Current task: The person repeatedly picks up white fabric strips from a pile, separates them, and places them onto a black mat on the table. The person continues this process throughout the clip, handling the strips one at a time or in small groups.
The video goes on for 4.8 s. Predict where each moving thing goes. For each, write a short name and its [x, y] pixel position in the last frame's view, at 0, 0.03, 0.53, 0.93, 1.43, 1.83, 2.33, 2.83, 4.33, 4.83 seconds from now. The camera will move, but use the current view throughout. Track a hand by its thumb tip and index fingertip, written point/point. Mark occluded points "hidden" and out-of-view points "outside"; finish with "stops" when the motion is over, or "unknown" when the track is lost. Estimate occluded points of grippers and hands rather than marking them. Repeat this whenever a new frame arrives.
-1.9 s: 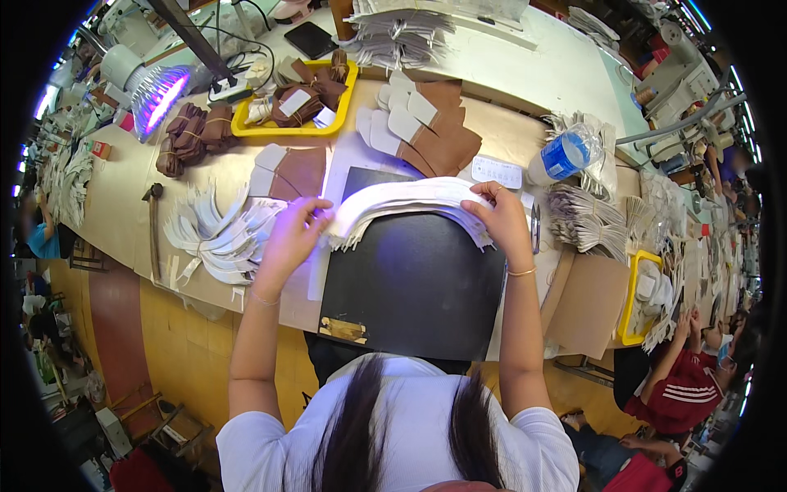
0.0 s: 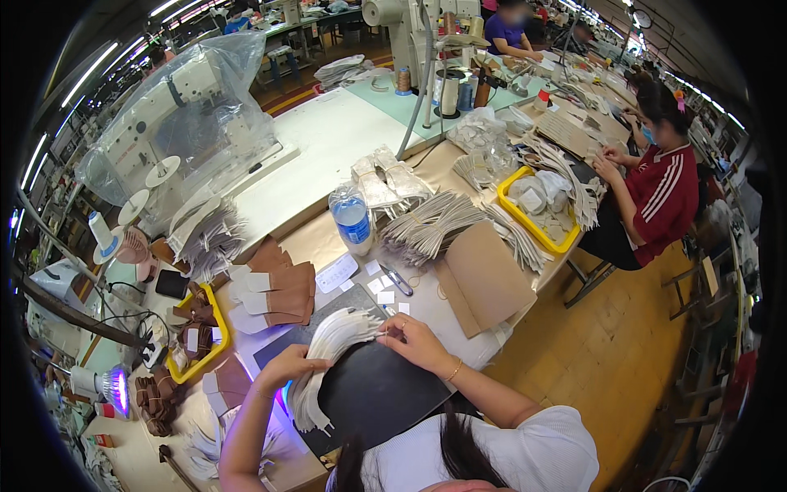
first bundle of curved white strips: [323, 348] [323, 348] [325, 357] [300, 349] [320, 363] [313, 374] [262, 360] [310, 378] [231, 489] outside
yellow rubber band: hidden hidden hidden [396, 322] [374, 363] [306, 412] [321, 356] [328, 386] outside hidden
left hand: [329, 363]/[326, 363] [331, 365]/[326, 364] [338, 367]/[343, 367] [310, 364]/[321, 339] [333, 387]/[344, 379] [325, 383]/[334, 375] [278, 383]/[281, 358] [310, 404]/[319, 371] outside/[208, 491] outside
right hand: [380, 340]/[383, 331] [380, 341]/[383, 332] [380, 343]/[382, 334] [381, 335]/[382, 308] [398, 340]/[372, 282] [345, 441]/[310, 424] [423, 302]/[407, 282] [375, 376]/[337, 289] [298, 424]/[291, 421] [323, 401]/[318, 400]

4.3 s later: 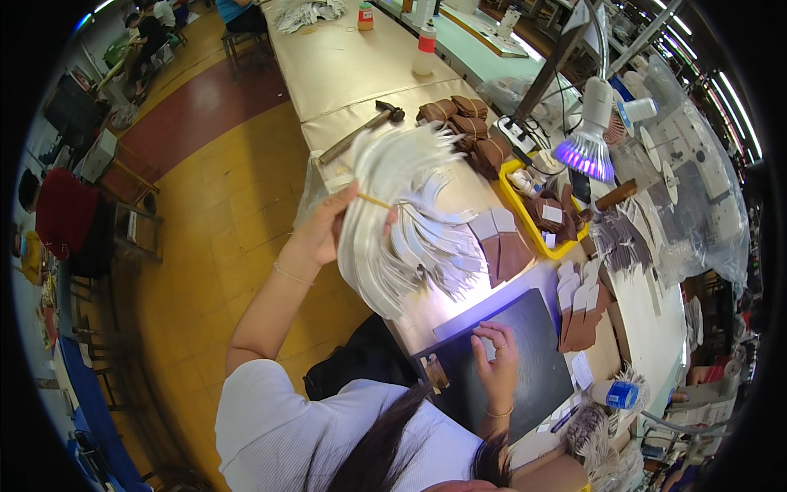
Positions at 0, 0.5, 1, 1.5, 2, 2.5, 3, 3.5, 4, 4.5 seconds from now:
first bundle of curved white strips: [366, 207] [336, 154] [332, 51] stops
second bundle of curved white strips: [418, 221] [418, 221] [418, 221] [418, 221] [406, 204] [400, 203] [507, 332] [533, 384] [523, 383] [514, 368]
left hand: [353, 180]/[385, 191] [333, 95]/[346, 94] [285, 50]/[282, 67] [372, 164]/[369, 176] [402, 189]/[386, 182] [381, 171]/[394, 172] [494, 330]/[509, 282] [523, 382]/[541, 357] [512, 388]/[529, 366] [507, 366]/[513, 358]
right hand: [476, 339]/[481, 332] [477, 350]/[479, 346] [478, 351]/[481, 346] [473, 347]/[476, 342] [470, 345]/[473, 341] [479, 345]/[480, 341] [523, 366]/[529, 361] [542, 397]/[553, 399] [524, 422]/[548, 404] [516, 404]/[525, 402]

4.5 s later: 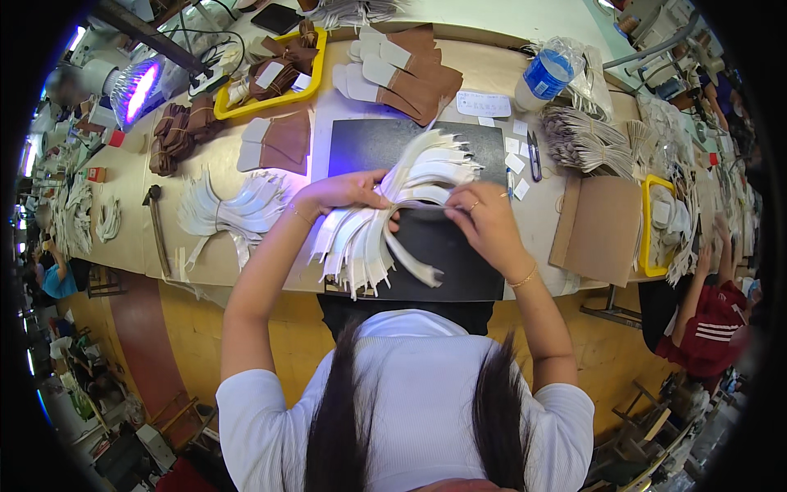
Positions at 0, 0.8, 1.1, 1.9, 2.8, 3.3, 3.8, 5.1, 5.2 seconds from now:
left hand: [387, 205]/[403, 183] [388, 221]/[375, 185] [403, 231]/[404, 202] [404, 217]/[402, 212] [404, 186]/[397, 176] [397, 182]/[394, 174] [391, 186]/[395, 188] [393, 210]/[389, 194] [391, 214]/[389, 195]
right hand: [447, 216]/[452, 204] [455, 215]/[451, 199] [463, 222]/[460, 193] [463, 208]/[467, 196] [436, 247]/[444, 241] [440, 187]/[452, 158] [470, 181]/[462, 172] [457, 216]/[464, 203] [458, 210]/[467, 191]

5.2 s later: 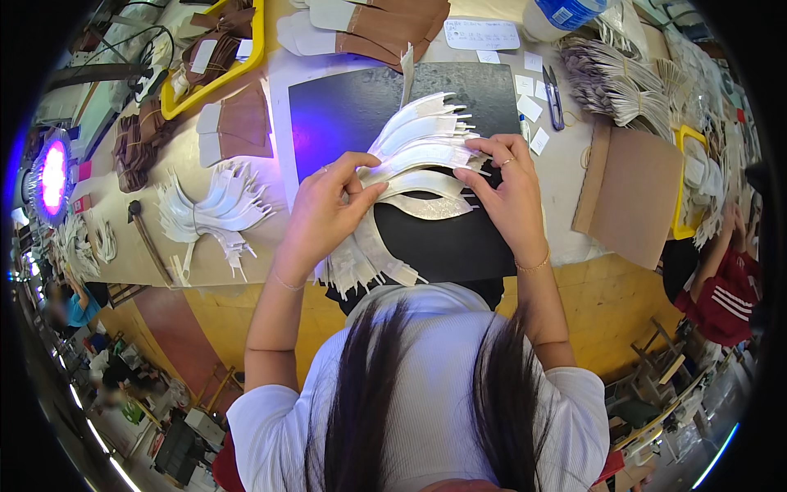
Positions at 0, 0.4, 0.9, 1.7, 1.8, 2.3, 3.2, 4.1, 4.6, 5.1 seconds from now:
second bundle of curved white strips: [369, 191] [367, 192] [369, 192] [372, 192] [372, 192] [372, 193] [372, 190] [375, 190] [376, 184] [385, 182]
small white fabric piece: hidden hidden hidden hidden hidden hidden hidden [440, 144] [637, 123] [530, 119]
left hand: [378, 190]/[372, 166] [378, 187]/[377, 160] [391, 183]/[390, 152] [396, 167]/[394, 159] [397, 167]/[395, 159] [385, 155]/[393, 145] [389, 169]/[381, 136] [398, 161]/[376, 144] [390, 164]/[377, 132] [418, 156]/[425, 126]
right hand: [462, 174]/[471, 150] [458, 177]/[467, 145] [459, 177]/[470, 152] [453, 178]/[463, 146] [453, 177]/[463, 144] [451, 168]/[458, 146] [411, 175]/[422, 161] [456, 133]/[452, 133] [660, 128]/[648, 110] [529, 128]/[537, 115]

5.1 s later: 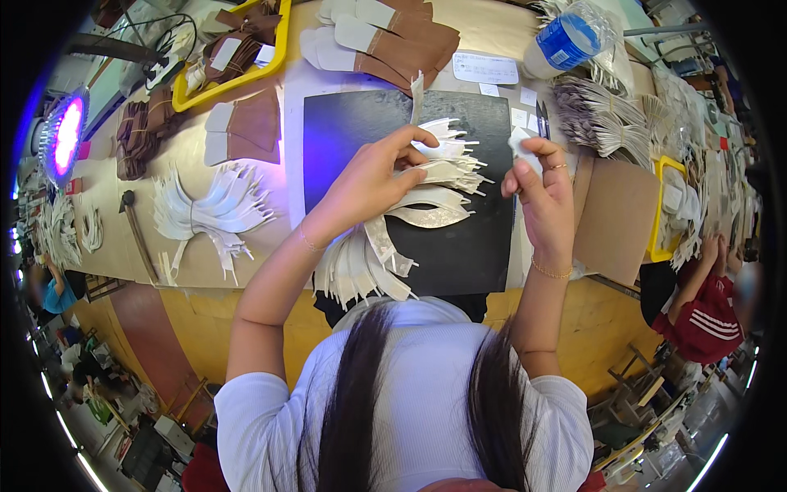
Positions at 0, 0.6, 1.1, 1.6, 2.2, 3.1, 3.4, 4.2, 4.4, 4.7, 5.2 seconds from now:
second bundle of curved white strips: [387, 197] [379, 203] stops
small white fabric piece: [524, 148] [424, 196] [424, 178] [428, 173] [429, 177] [430, 174] [428, 175] [423, 172] stops
left hand: [420, 175]/[429, 149] [407, 199]/[407, 194] [401, 184]/[403, 184] [406, 174]/[407, 177] [407, 179]/[407, 183] [410, 175]/[410, 181] [412, 177]/[410, 180] [396, 184]/[393, 185] [395, 184]/[389, 179] [399, 186]/[384, 163] [408, 183]/[390, 158]
right hand: [523, 156]/[530, 144] [444, 198]/[451, 181] [455, 171]/[455, 174] [459, 170]/[459, 175] [459, 174]/[460, 181] [457, 172]/[454, 168] [444, 176]/[443, 163] [449, 164]/[453, 160] stops

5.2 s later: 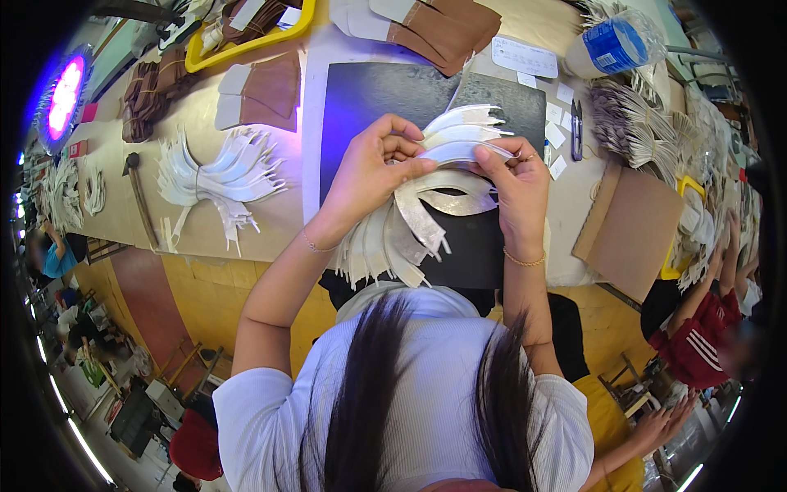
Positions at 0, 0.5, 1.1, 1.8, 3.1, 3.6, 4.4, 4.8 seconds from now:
left hand: [433, 166]/[416, 137] [428, 173]/[407, 141] [420, 187]/[417, 168] [428, 193]/[431, 165] [414, 152]/[422, 131] [419, 178]/[430, 150] [435, 175]/[431, 152] [436, 191]/[419, 189]
right hand: [477, 148]/[484, 143] [465, 155]/[477, 133] [457, 229]/[463, 219] [486, 147]/[499, 128] [497, 138]/[495, 139] [478, 176]/[489, 150] [483, 173]/[493, 149] [488, 166]/[498, 147]

